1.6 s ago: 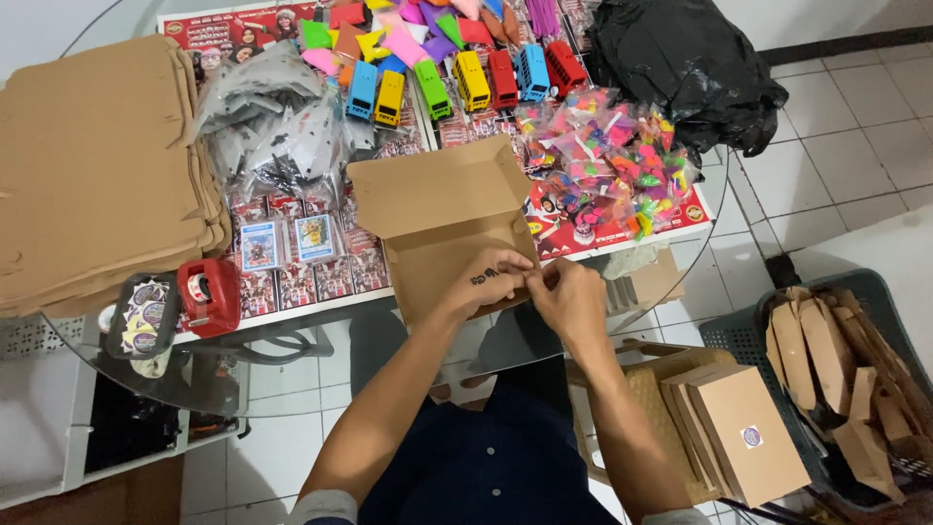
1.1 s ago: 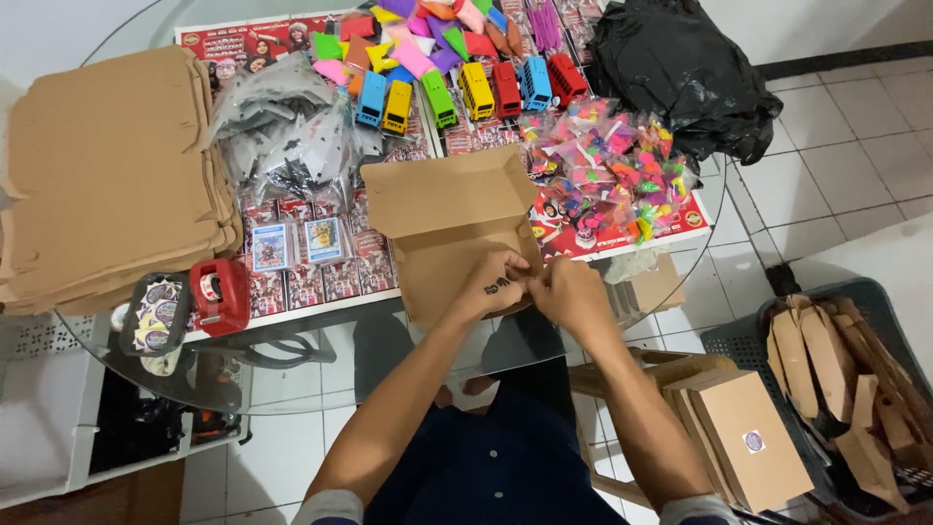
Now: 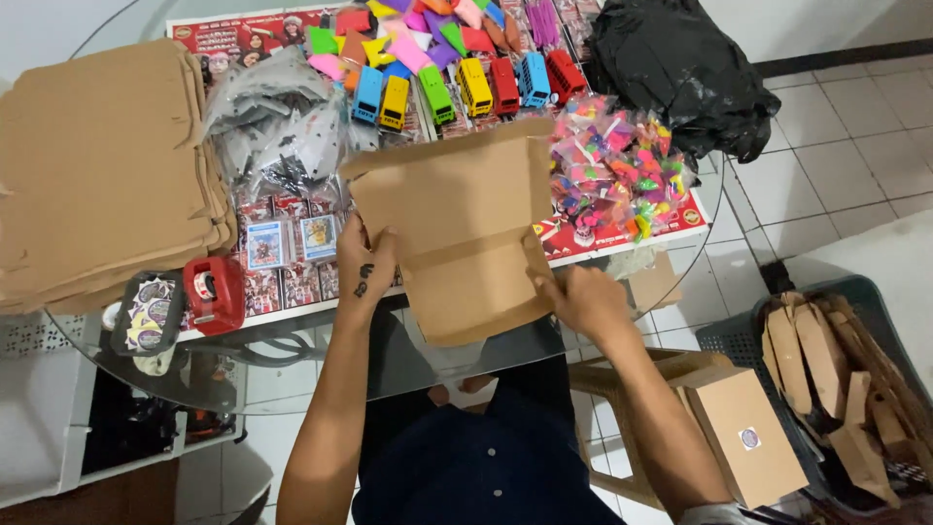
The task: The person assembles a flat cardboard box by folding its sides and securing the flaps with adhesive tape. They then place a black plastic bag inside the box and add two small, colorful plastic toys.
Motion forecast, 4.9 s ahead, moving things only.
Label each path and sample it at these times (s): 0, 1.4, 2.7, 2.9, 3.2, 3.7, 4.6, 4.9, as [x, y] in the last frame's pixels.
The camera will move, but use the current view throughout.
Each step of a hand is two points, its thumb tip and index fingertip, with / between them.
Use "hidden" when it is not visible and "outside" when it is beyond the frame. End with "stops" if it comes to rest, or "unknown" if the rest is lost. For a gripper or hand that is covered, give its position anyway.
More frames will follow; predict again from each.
open brown cardboard box with hinged lid: [462, 241] [493, 277] [514, 280] [515, 282] [514, 275] [520, 280] stops
left hand: [388, 228]/[385, 206] [420, 262]/[425, 258] [441, 265]/[446, 268] [441, 267]/[446, 270] [442, 265]/[448, 262] [450, 275]/[456, 268] stops
right hand: [543, 288]/[559, 308] [442, 266]/[444, 264] [470, 268]/[466, 272] [466, 270]/[466, 275] [463, 268]/[467, 269] [470, 272]/[470, 287] [467, 281]/[465, 286] [465, 276]/[462, 281]

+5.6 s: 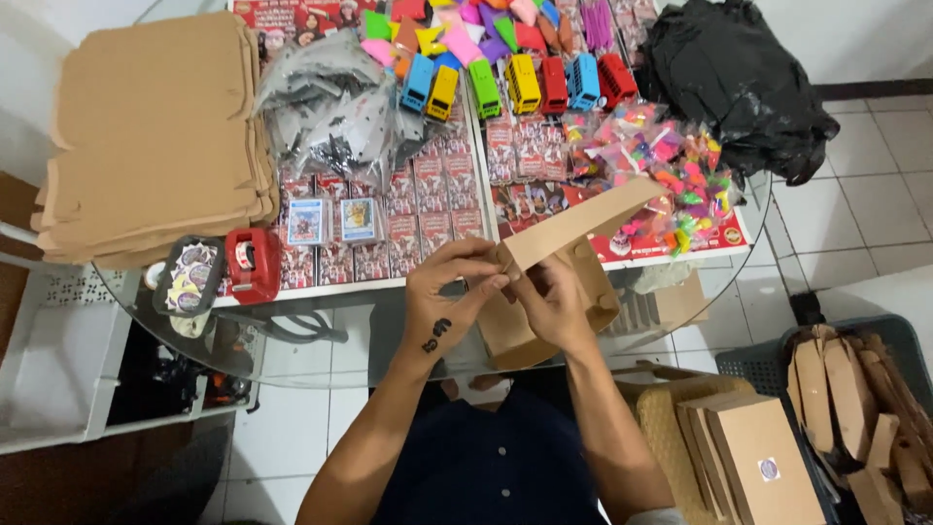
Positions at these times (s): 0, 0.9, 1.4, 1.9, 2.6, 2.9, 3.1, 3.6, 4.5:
left hand: [509, 273]/[501, 266] [501, 263]/[490, 241] [508, 270]/[497, 238] [510, 268]/[502, 237] [506, 267]/[506, 234] [508, 264]/[505, 230] [505, 260]/[493, 228] [510, 265]/[503, 232] [509, 272]/[487, 238]
right hand: [508, 268]/[506, 279] [500, 262]/[500, 271] [515, 267]/[510, 272] [515, 267]/[515, 267] [517, 263]/[512, 278] [512, 258]/[510, 267] [527, 256]/[511, 277] [525, 248]/[510, 264] [508, 255]/[504, 253]

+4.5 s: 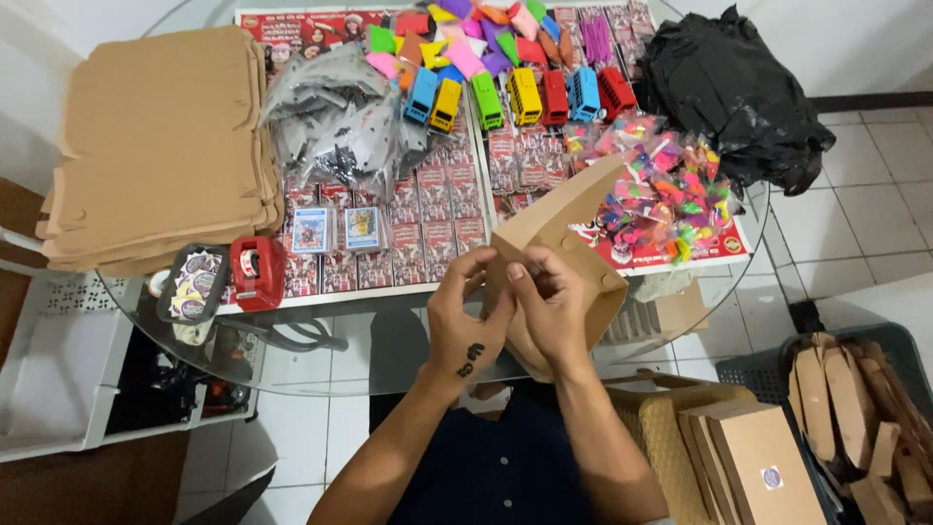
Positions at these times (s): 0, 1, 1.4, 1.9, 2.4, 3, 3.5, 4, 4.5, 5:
open brown cardboard box with hinged lid: [561, 273] [561, 301] [564, 307] [562, 309] [556, 318] [568, 308] [564, 312] [563, 306] stops
left hand: [513, 280]/[491, 247] [482, 254]/[489, 242] [491, 256]/[497, 243] [498, 264]/[496, 243] [492, 252]/[495, 236] [492, 255]/[496, 239] [496, 258]/[499, 238] [488, 259]/[499, 236] [491, 264]/[505, 236] [503, 268]/[498, 234]
right hand: [512, 263]/[508, 261] [496, 246]/[497, 253] [488, 253]/[493, 263] [503, 257]/[499, 261] [495, 247]/[497, 250] [497, 256]/[501, 283] [505, 250]/[511, 283] [501, 249]/[508, 276] [510, 246]/[521, 277] [512, 241]/[516, 254]

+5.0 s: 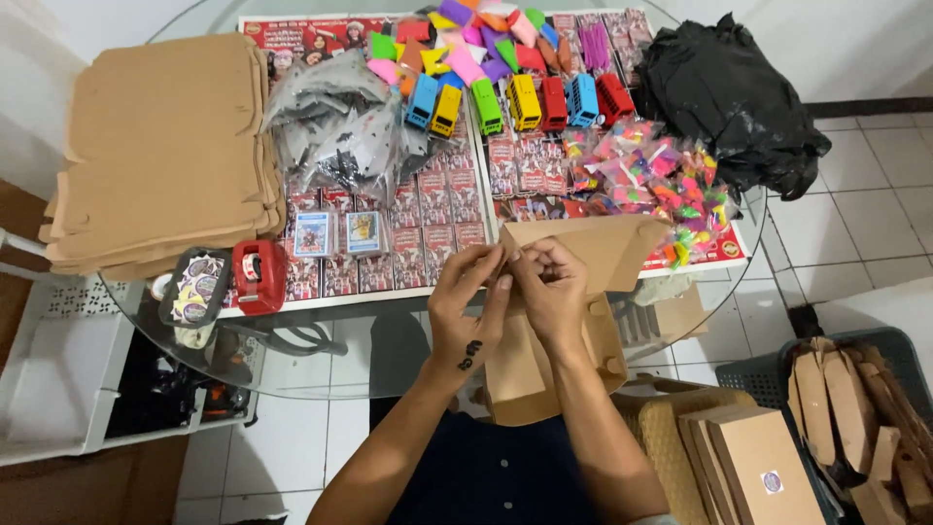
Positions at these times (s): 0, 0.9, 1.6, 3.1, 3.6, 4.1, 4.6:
open brown cardboard box with hinged lid: [564, 308] [565, 306] [574, 305] [497, 303] [490, 298] [485, 305] [489, 316]
left hand: [504, 272]/[499, 239] [525, 285]/[501, 245] [527, 292]/[505, 259] [573, 268]/[565, 305] [561, 279]/[567, 280] [564, 289]/[563, 295] [567, 282]/[572, 285]
right hand: [512, 245]/[516, 258] [505, 255]/[520, 294] [505, 258]/[532, 291] [593, 270]/[584, 268] [580, 274]/[579, 275] [573, 279]/[574, 285] [576, 279]/[573, 282]

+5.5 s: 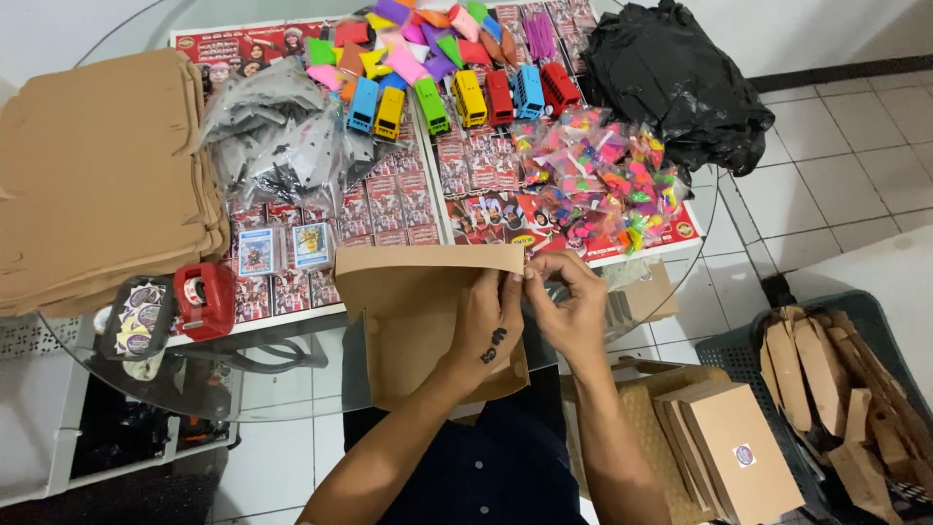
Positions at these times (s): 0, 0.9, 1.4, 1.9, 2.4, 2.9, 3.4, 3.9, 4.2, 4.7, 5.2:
left hand: [511, 265]/[523, 270] [519, 261]/[528, 267] [508, 267]/[520, 258] [523, 273]/[524, 275] [503, 279]/[519, 261] [513, 282]/[520, 279] [510, 272]/[515, 250] [514, 272]/[522, 264] [511, 272]/[522, 271] [508, 272]/[522, 265] [516, 272]/[519, 283]
right hand: [529, 266]/[526, 269] [533, 265]/[525, 262] [530, 268]/[525, 265] [533, 268]/[526, 272] [521, 282]/[521, 275] [536, 278]/[530, 271] stops

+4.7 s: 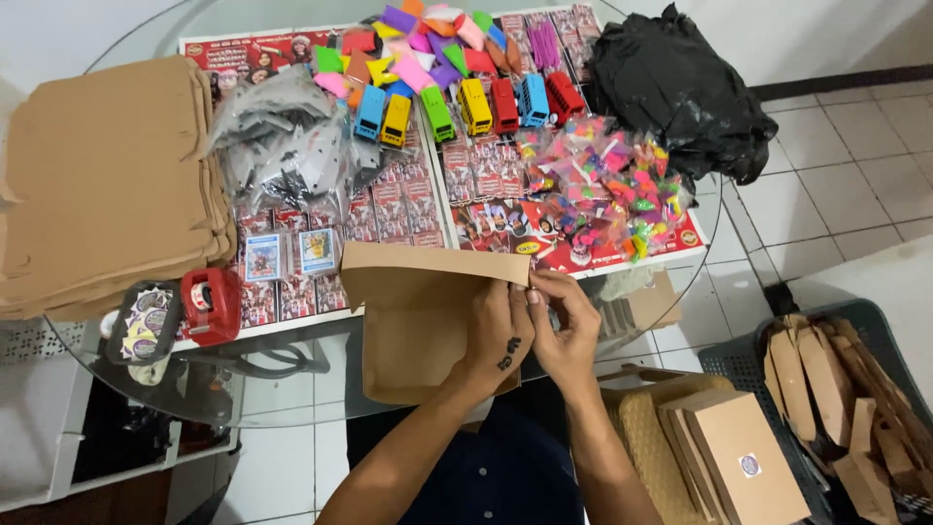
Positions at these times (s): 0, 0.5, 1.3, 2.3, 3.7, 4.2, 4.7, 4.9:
open brown cardboard box with hinged lid: [437, 314] [436, 310] [440, 308] [473, 313] [462, 250] [464, 253] [464, 250] [452, 242]
left hand: [515, 278]/[528, 271] [522, 278]/[525, 289] [526, 281]/[535, 271] [413, 273]/[422, 241] [398, 250]/[385, 222] [393, 262]/[387, 236] [394, 257]/[387, 230] [386, 257]/[377, 229]
right hand: [535, 289]/[530, 277] [540, 288]/[535, 270] [529, 283]/[543, 263] [567, 247]/[561, 232] [518, 195]/[541, 171] [528, 248]/[520, 243] [535, 243]/[538, 222] [538, 242]/[532, 224]

